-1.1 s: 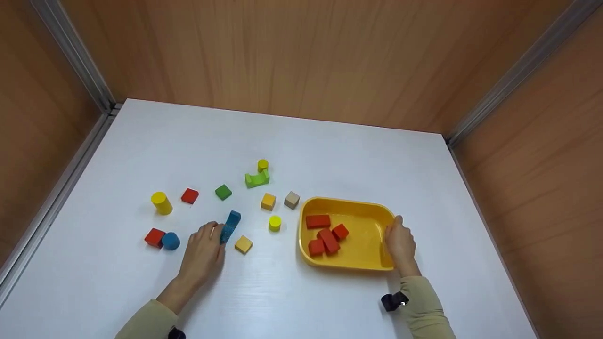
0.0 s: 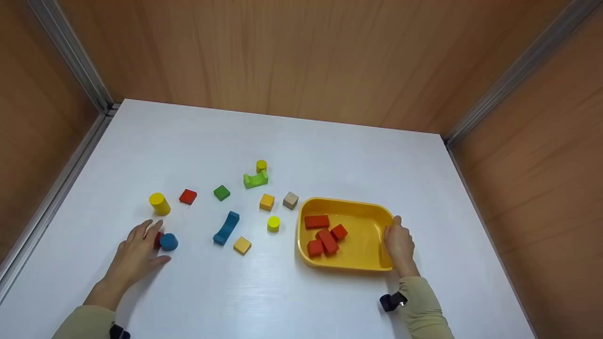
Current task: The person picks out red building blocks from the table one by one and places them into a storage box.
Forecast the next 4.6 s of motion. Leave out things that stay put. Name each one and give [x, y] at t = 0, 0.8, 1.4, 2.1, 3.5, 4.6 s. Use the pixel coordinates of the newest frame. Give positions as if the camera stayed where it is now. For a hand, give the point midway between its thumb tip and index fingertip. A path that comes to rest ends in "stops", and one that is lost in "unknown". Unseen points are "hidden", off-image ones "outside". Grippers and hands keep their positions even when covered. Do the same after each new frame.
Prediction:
red cube block: [156, 239] [155, 242] [153, 241] [188, 240] [324, 243] [357, 251]
left hand: [160, 242] [155, 244] [152, 242] [189, 240] [326, 246] [354, 257]

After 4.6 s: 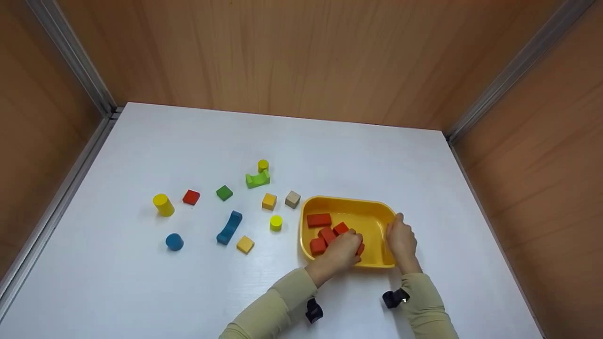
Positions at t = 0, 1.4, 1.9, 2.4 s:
left hand: [356, 255] [357, 253] [357, 251] [347, 236]

